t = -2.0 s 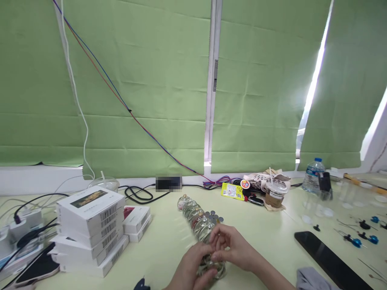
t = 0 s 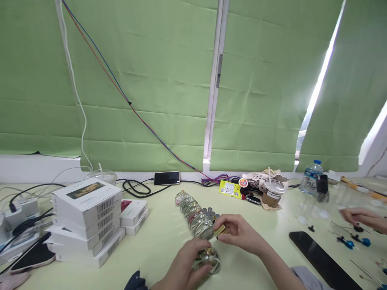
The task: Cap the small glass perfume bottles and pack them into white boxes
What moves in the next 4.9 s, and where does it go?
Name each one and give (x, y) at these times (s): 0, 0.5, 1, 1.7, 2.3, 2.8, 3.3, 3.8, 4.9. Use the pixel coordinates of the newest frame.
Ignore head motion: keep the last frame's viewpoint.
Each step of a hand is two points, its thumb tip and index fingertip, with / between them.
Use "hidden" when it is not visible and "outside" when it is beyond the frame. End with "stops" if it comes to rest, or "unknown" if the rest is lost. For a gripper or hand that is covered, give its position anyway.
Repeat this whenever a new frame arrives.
pale green glass perfume bottle: (207, 262) (207, 262) (206, 261) (208, 259) (207, 261) (206, 260) (205, 261) (209, 263) (234, 210)
gold bottle cap: (220, 230) (225, 240) (222, 242) (221, 232) (212, 239) (209, 247) (209, 250) (213, 247) (237, 200)
left hand: (207, 268)/(209, 248) (208, 266)/(210, 249) (207, 266)/(208, 249) (207, 265)/(208, 252) (207, 266)/(208, 247) (207, 266)/(213, 244) (209, 265)/(215, 248) (197, 251)/(199, 231) (196, 245)/(202, 229)
right hand: (219, 240)/(217, 231) (211, 253)/(208, 243) (208, 255)/(207, 249) (215, 238)/(216, 232) (211, 253)/(212, 232) (213, 260)/(206, 237) (210, 268)/(208, 243) (217, 267)/(215, 252) (236, 208)/(236, 204)

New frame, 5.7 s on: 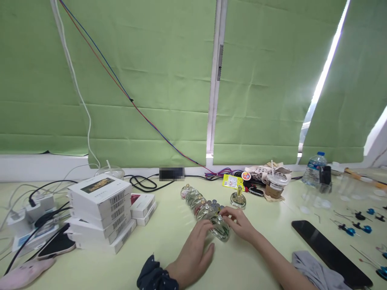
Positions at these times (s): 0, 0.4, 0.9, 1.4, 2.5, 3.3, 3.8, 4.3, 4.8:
pale green glass perfume bottle: (219, 230) (216, 234) (213, 233) (211, 235) (211, 236) stops
silver bottle cap: hidden (224, 211) (222, 211) (225, 212) (227, 220) hidden hidden hidden (227, 221)
left hand: (209, 245)/(217, 228) (210, 245)/(214, 223) (207, 242)/(211, 223) (203, 245)/(210, 222) (208, 242)/(209, 221) (208, 244)/(210, 221) (209, 245)/(215, 226) stops
right hand: (223, 217)/(218, 219) (226, 214)/(221, 212) (221, 221)/(224, 221) (223, 206)/(228, 212) (230, 205)/(229, 205) (215, 229)/(215, 219) (211, 231)/(213, 221) (211, 232)/(212, 221) (229, 225)/(226, 215)

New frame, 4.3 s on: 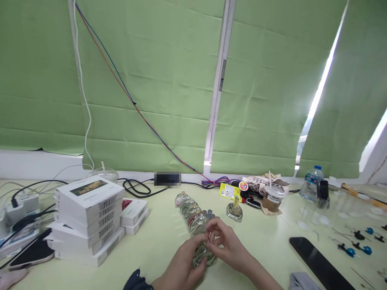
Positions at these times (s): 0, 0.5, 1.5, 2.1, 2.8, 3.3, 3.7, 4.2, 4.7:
pale green glass perfume bottle: (204, 254) (205, 253) (204, 255) (204, 256) (204, 255) (204, 253) (205, 252) (234, 221) (233, 215)
silver bottle cap: hidden (223, 234) (214, 232) (209, 240) (210, 241) (208, 243) (209, 241) (236, 211) (237, 206)
left hand: (203, 259)/(211, 240) (203, 259)/(208, 242) (202, 261)/(207, 242) (202, 261)/(209, 236) (203, 260)/(211, 239) (201, 260)/(210, 237) (201, 256)/(209, 233) (193, 252)/(198, 222) (193, 256)/(199, 226)
right hand: (206, 246)/(206, 234) (225, 239)/(222, 228) (214, 235)/(214, 225) (209, 248)/(206, 235) (208, 254)/(207, 238) (208, 262)/(206, 237) (212, 261)/(208, 234) (240, 227)/(236, 211) (231, 228)/(227, 219)

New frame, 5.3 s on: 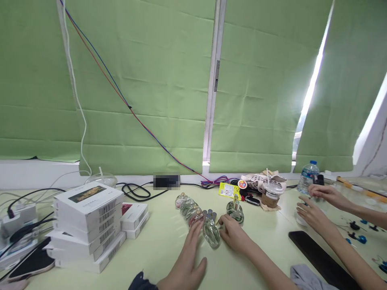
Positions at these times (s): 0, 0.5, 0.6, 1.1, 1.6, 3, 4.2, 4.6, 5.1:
pale green glass perfume bottle: (212, 234) (211, 238) (211, 238) (210, 239) (209, 240) (206, 241) (207, 247) stops
left hand: (198, 259)/(203, 224) (200, 262)/(207, 225) (201, 261)/(208, 226) (201, 247)/(204, 227) (201, 247)/(204, 229) (200, 250)/(203, 231) (204, 253)/(207, 231) (205, 253)/(207, 234) (201, 256)/(207, 234)
right hand: (224, 231)/(219, 227) (225, 234)/(220, 236) (226, 235)/(220, 236) (223, 235)/(218, 227) (218, 224)/(220, 226) (227, 219)/(223, 216) (206, 238)/(207, 225) (217, 218)/(214, 219) (228, 241)/(221, 235)

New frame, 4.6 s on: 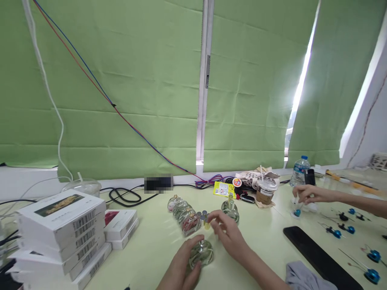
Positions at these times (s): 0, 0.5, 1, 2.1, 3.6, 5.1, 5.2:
pale green glass perfume bottle: (201, 254) (200, 256) (200, 257) (200, 257) (198, 258) (225, 219) (226, 218)
silver bottle cap: hidden (221, 236) (214, 223) (206, 238) (202, 242) (229, 209) (230, 209)
left hand: (199, 261)/(201, 239) (195, 264)/(201, 240) (196, 266)/(202, 241) (196, 266)/(202, 243) (197, 263)/(196, 232) (185, 257)/(194, 228) (184, 257)/(194, 229)
right hand: (211, 222)/(208, 222) (223, 244)/(216, 238) (213, 228)/(211, 220) (204, 240)/(201, 237) (204, 262)/(201, 239) (235, 223)/(222, 210) (235, 222)/(223, 209)

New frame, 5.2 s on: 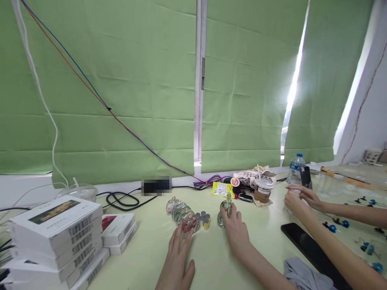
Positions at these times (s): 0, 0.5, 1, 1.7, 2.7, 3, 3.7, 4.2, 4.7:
pale green glass perfume bottle: (225, 218) (227, 211) stops
silver bottle cap: (229, 209) (230, 201) stops
pink glass perfume bottle: (190, 224) (190, 224) (190, 224) (191, 228) (188, 241) (191, 245) (199, 263) stops
gold bottle cap: hidden hidden hidden hidden (211, 228) (210, 230) (215, 235) (213, 241) hidden
small gold spray nozzle: hidden hidden hidden hidden hidden hidden hidden (207, 227) (197, 245)
left hand: (184, 259)/(193, 230) (185, 260)/(194, 233) (185, 262)/(191, 230) (185, 259)/(192, 231) (187, 250)/(184, 257) (187, 254)/(189, 243) (200, 269)/(200, 242) (200, 267)/(198, 238) (201, 265)/(200, 240)
right hand: (234, 221)/(222, 209) (235, 220)/(223, 203) (226, 223)/(222, 221) (213, 235)/(204, 223) (212, 230)/(211, 233) (208, 225)/(212, 227) (209, 236)/(214, 234) (206, 228)/(209, 227) (200, 249)/(202, 236)

